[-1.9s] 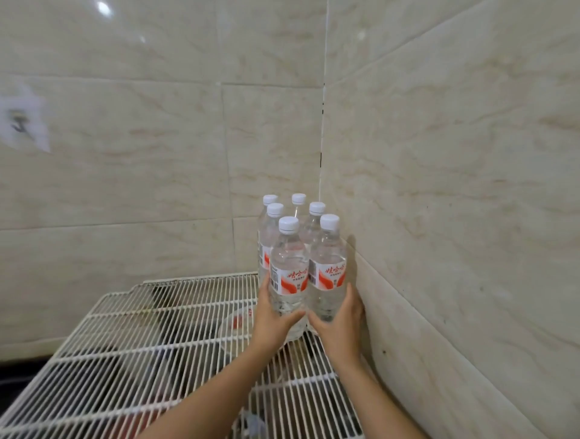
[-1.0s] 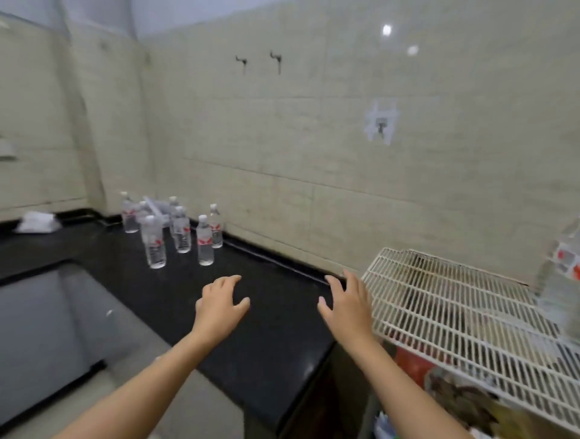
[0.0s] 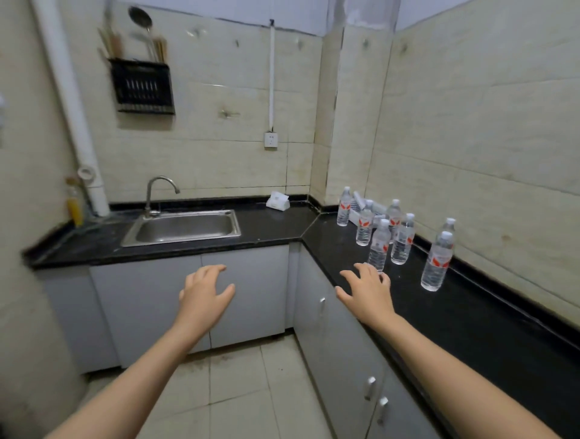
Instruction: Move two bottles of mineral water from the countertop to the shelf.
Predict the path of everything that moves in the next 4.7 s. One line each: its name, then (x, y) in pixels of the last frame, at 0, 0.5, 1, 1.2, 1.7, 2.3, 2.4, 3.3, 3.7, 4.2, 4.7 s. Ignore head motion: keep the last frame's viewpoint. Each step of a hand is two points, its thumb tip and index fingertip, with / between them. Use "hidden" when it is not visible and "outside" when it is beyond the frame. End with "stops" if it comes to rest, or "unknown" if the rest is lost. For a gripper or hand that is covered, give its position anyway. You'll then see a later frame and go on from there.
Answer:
water bottle with red label: (344, 206) (344, 206) (344, 206) (344, 206) (344, 206) (344, 206) (344, 206) (345, 206) (337, 215) (329, 231) (332, 243)
water bottle with red label: (364, 223) (364, 223) (364, 223) (364, 223) (364, 223) (364, 223) (364, 223) (362, 224) (351, 229) (327, 245) (280, 282)
left hand: (231, 283)/(224, 264) (246, 246)/(240, 238) (260, 216)/(258, 212) (269, 214)/(269, 211) (297, 218)/(297, 217) (329, 209)/(326, 202) (332, 209)/(329, 203) (345, 208)/(343, 205) (334, 217)/(339, 212) (323, 235)/(334, 227) (315, 239)/(342, 246)
right hand: (338, 284)/(342, 269) (310, 252)/(314, 245) (312, 229)/(318, 226) (315, 230)/(322, 230) (329, 231)/(338, 230) (353, 216)/(376, 211) (355, 215)/(378, 210) (355, 219)/(372, 218) (346, 223)/(362, 222) (322, 236)/(338, 236) (284, 279)/(283, 262)

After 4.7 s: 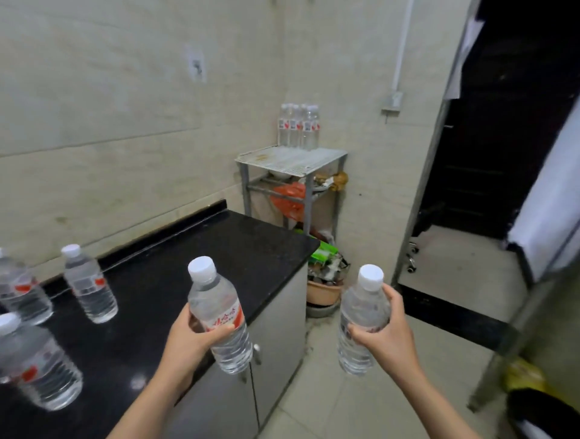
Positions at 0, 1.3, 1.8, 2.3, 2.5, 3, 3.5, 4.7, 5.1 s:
water bottle with red label: (220, 316) (336, 175) (314, 135) (284, 122) (279, 121) (269, 124) (271, 128) stops
water bottle with red label: (362, 320) (397, 177) (354, 144) (310, 123) (297, 124) (276, 128) stops
left hand: (235, 336)/(223, 300) (346, 178)/(335, 172) (326, 136)/(309, 134) (292, 125)/(282, 119) (287, 123)/(277, 119) (276, 125)/(265, 122) (277, 130)/(268, 125) (272, 147)/(262, 147) (268, 169)/(259, 171)
right hand: (345, 330)/(370, 288) (392, 177)/(398, 156) (351, 145)/(357, 126) (307, 121)/(311, 106) (294, 122)/(296, 109) (273, 123)/(275, 115) (274, 123)/(276, 113) (295, 147)/(288, 142) (280, 154)/(269, 150)

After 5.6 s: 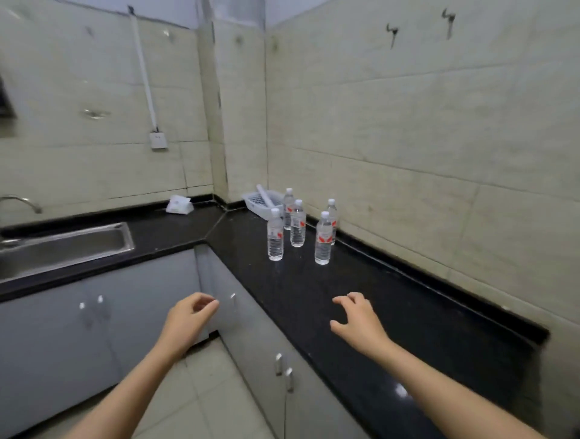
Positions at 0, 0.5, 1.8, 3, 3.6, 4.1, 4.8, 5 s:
water bottle with red label: (289, 207) (289, 207) (289, 207) (289, 207) (289, 206) (274, 210) (249, 231) (247, 236)
water bottle with red label: (275, 235) (275, 235) (275, 235) (284, 235) (281, 241) (282, 235) (253, 253) (239, 256)
left hand: (218, 303)/(219, 305) (96, 344)/(100, 349) (195, 228)/(197, 229) (258, 217)/(261, 217) (290, 208)/(289, 200) (266, 210)/(279, 209) (239, 229)/(257, 229) (234, 233)/(255, 233)
right hand: (329, 319)/(332, 296) (230, 328)/(236, 309) (248, 245)/(262, 243) (275, 229)/(292, 227) (272, 234)/(287, 236) (274, 226)/(289, 232) (248, 243)/(261, 245) (229, 242)/(250, 251)

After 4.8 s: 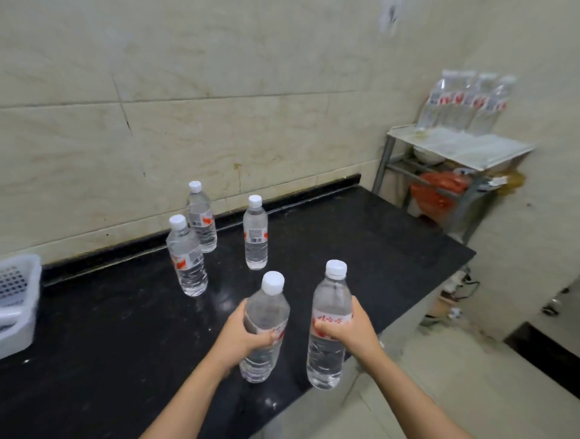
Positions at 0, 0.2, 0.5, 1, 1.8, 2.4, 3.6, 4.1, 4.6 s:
water bottle with red label: (264, 328) (338, 313) (433, 301) (507, 238) (557, 180) (534, 118) (455, 106) (452, 105) (451, 108)
water bottle with red label: (330, 325) (431, 322) (565, 333) outside outside outside (467, 102) (461, 104) (463, 104)
left hand: (278, 342)/(271, 306) (356, 332)/(341, 291) (460, 317)/(435, 279) (532, 245)/(509, 227) outside/(554, 171) (551, 124)/(541, 113) (471, 104)/(456, 97) (470, 102)/(451, 97) (460, 106)/(454, 96)
right hand: (314, 327)/(325, 301) (414, 330)/(413, 295) (545, 347)/(530, 308) outside outside outside/(570, 130) (465, 106)/(453, 96) (449, 119)/(455, 112) (453, 119)/(455, 117)

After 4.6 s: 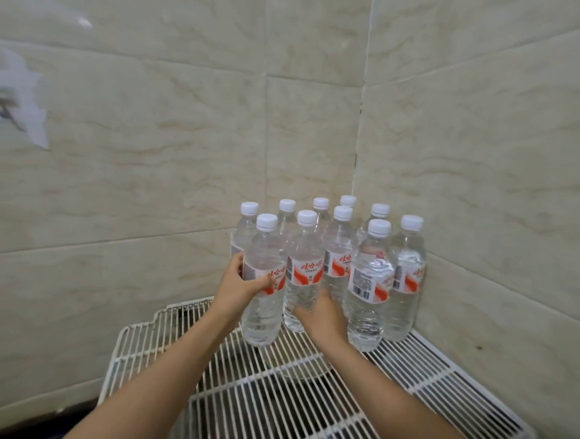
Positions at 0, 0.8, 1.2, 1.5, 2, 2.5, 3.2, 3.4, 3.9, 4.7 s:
left hand: (277, 282)/(262, 255) outside unknown
right hand: (288, 301)/(310, 289) outside/(205, 432) unknown

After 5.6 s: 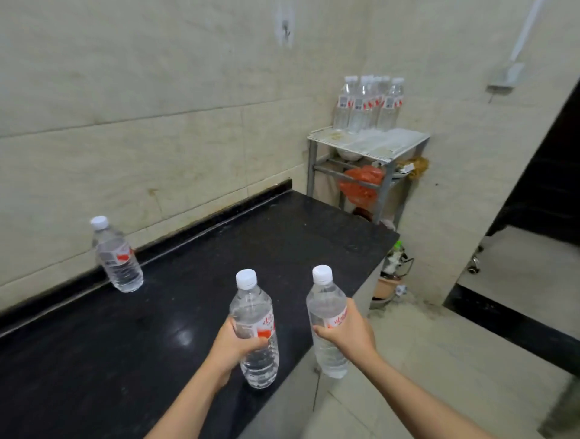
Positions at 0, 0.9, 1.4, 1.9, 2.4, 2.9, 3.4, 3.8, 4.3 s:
water bottle with red label: (254, 329) (461, 247) (464, 205) (469, 135) (421, 103) (384, 103) (390, 101) (388, 102) (385, 103)
water bottle with red label: (328, 321) (508, 277) (511, 227) (484, 150) (445, 107) (391, 102) (382, 105) stops
left hand: (269, 350)/(261, 318) (477, 265)/(457, 249) (474, 222)/(468, 210) (481, 144)/(455, 141) (430, 114)/(400, 111) (383, 116)/(374, 107) (386, 116)/(376, 108) (382, 114)/(367, 107) (378, 124)/(366, 113)
right hand: (313, 327)/(332, 304) (494, 274)/(511, 266) (498, 225)/(515, 220) (476, 152)/(482, 144) (435, 114)/(443, 104) (383, 103)/(387, 99) (376, 116)/(379, 108) stops

